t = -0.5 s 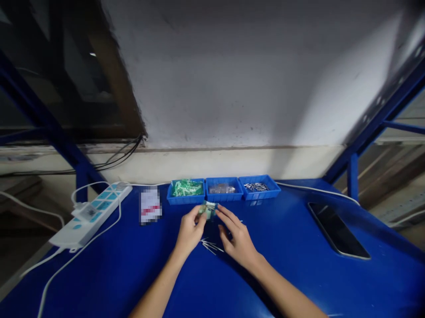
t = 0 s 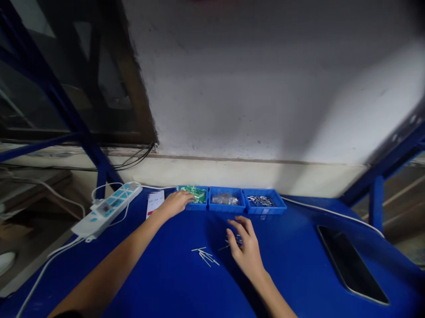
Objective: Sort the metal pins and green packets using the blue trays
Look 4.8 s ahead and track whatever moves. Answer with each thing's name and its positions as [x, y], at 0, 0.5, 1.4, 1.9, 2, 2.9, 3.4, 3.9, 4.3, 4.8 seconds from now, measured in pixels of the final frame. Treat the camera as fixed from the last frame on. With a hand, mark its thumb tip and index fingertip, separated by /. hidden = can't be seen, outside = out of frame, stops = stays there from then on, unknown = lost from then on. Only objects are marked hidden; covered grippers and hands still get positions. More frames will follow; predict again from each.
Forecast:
thin metal pin: hidden hidden hidden [208, 247] [210, 251] [212, 223] [214, 226] [212, 232] stops
small pile of metal pins: [206, 256] [206, 256] [223, 250] [218, 249] [219, 248] [221, 253] stops
left hand: [191, 200]/[197, 201] [194, 205]/[193, 192] [212, 248]/[220, 236] [202, 248]/[207, 244] [201, 249]/[206, 250] [207, 224]/[209, 227] [209, 225]/[210, 221] [210, 231]/[212, 232] [210, 231]/[213, 231] [209, 229]/[210, 234]
right hand: [232, 231]/[229, 222] [219, 239]/[216, 233] [215, 268]/[222, 230] [216, 257]/[215, 235] [216, 253]/[214, 235] [235, 225]/[231, 220] [218, 227]/[219, 229] [217, 232]/[219, 237] [219, 230]/[220, 236] [217, 234]/[218, 237]

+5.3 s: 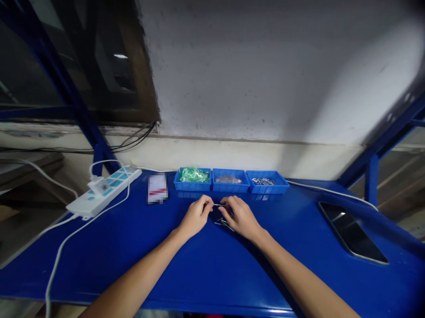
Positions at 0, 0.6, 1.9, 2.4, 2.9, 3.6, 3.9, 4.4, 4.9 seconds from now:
thin metal pin: hidden hidden [219, 224] [219, 210] [220, 207] [221, 206] [222, 208] [223, 208] [220, 204]
left hand: [211, 202]/[213, 206] [213, 204]/[214, 209] [214, 222]/[213, 225] [214, 205]/[214, 214] [214, 205]/[215, 211] [215, 208]/[218, 215] [217, 210]/[219, 217] [217, 210]/[219, 217] [214, 206]/[216, 210]
right hand: [221, 208]/[220, 206] [222, 208]/[220, 208] [241, 197]/[240, 194] [225, 209]/[225, 214] [225, 210]/[224, 211] [226, 206]/[221, 204] [226, 206]/[224, 210] [228, 204]/[231, 216] [226, 206]/[222, 201]

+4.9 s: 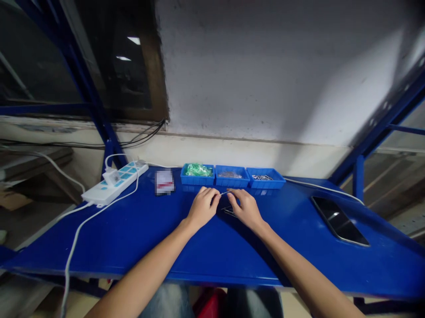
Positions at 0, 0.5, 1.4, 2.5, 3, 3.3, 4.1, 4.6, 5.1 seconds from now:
thin metal pin: hidden hidden hidden hidden [224, 207] [224, 206] [224, 200] stops
left hand: [219, 195]/[220, 199] [220, 199]/[220, 203] [214, 192]/[215, 202] [216, 191]/[214, 210] [223, 207]/[222, 206] [218, 205]/[220, 207] [219, 198]/[220, 199] [223, 199]/[224, 201] [220, 197]/[221, 199]
right hand: [229, 194]/[225, 192] [230, 194]/[226, 197] [230, 200]/[229, 199] [232, 199]/[230, 190] [269, 177]/[272, 176] [244, 188]/[243, 187] [229, 200]/[229, 203] stops

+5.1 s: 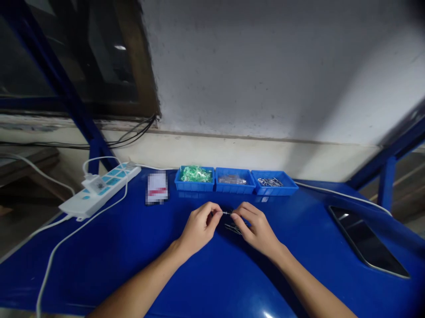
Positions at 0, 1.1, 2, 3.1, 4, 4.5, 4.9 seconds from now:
thin metal pin: hidden hidden [228, 230] [226, 213] [227, 219] [227, 218] [224, 215]
left hand: [220, 213]/[221, 215] [218, 207]/[215, 223] [224, 229]/[224, 232] [219, 211]/[220, 218] [220, 213]/[222, 221] [221, 214]/[222, 214] [216, 210]/[217, 219]
right hand: [233, 216]/[231, 219] [228, 220]/[227, 220] [237, 209]/[239, 192] [231, 218]/[229, 214] [231, 224]/[235, 233] [231, 220]/[239, 236] [229, 219]/[226, 218]

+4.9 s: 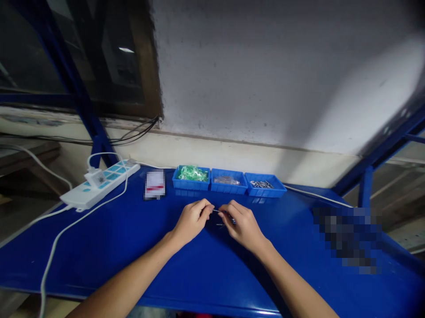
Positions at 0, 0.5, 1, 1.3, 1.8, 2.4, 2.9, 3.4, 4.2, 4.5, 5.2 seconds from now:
thin metal pin: [216, 210] [282, 180] hidden hidden hidden hidden hidden hidden hidden hidden hidden
thin metal pin: hidden [224, 225] [215, 212] [216, 210] [219, 210] [218, 210] [219, 205] [218, 206] [217, 206] [219, 208] [224, 203]
left hand: [210, 205]/[210, 214] [220, 223]/[221, 223] [210, 208]/[212, 211] [210, 206]/[213, 208] [215, 210]/[218, 212] [214, 211]/[215, 220] [205, 207]/[207, 215] [205, 216]/[204, 221] [214, 208]/[215, 206] [212, 205]/[213, 211] [217, 211]/[219, 207]
right hand: [221, 213]/[218, 213] [289, 187]/[286, 189] [219, 214]/[217, 213] [221, 214]/[220, 213] [223, 211]/[221, 214] [223, 210]/[224, 215] [227, 207]/[227, 213] [226, 209]/[226, 216] [225, 210]/[222, 212] [224, 211]/[221, 209] [233, 208]/[230, 209]

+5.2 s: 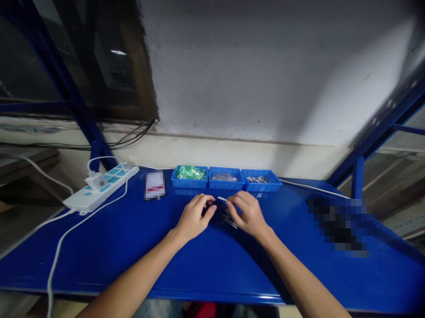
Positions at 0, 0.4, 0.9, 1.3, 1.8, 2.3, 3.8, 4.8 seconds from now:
thin metal pin: hidden hidden hidden [195, 226] [209, 219] [212, 210] [212, 202] [214, 206]
small pile of metal pins: [230, 220] [234, 218] [223, 215] [221, 211] [215, 218] stops
left hand: [216, 207]/[217, 203] [238, 225]/[242, 211] [208, 201]/[217, 197] [200, 200]/[206, 199] [207, 218]/[206, 218] [206, 207]/[207, 211] [205, 201]/[207, 203] [207, 204]/[209, 210]
right hand: [231, 203]/[228, 204] [263, 180]/[269, 178] [232, 195]/[238, 203] [222, 206]/[223, 204] [208, 233]/[207, 210] [218, 210]/[217, 210] [218, 207]/[217, 206] [220, 206]/[218, 208]

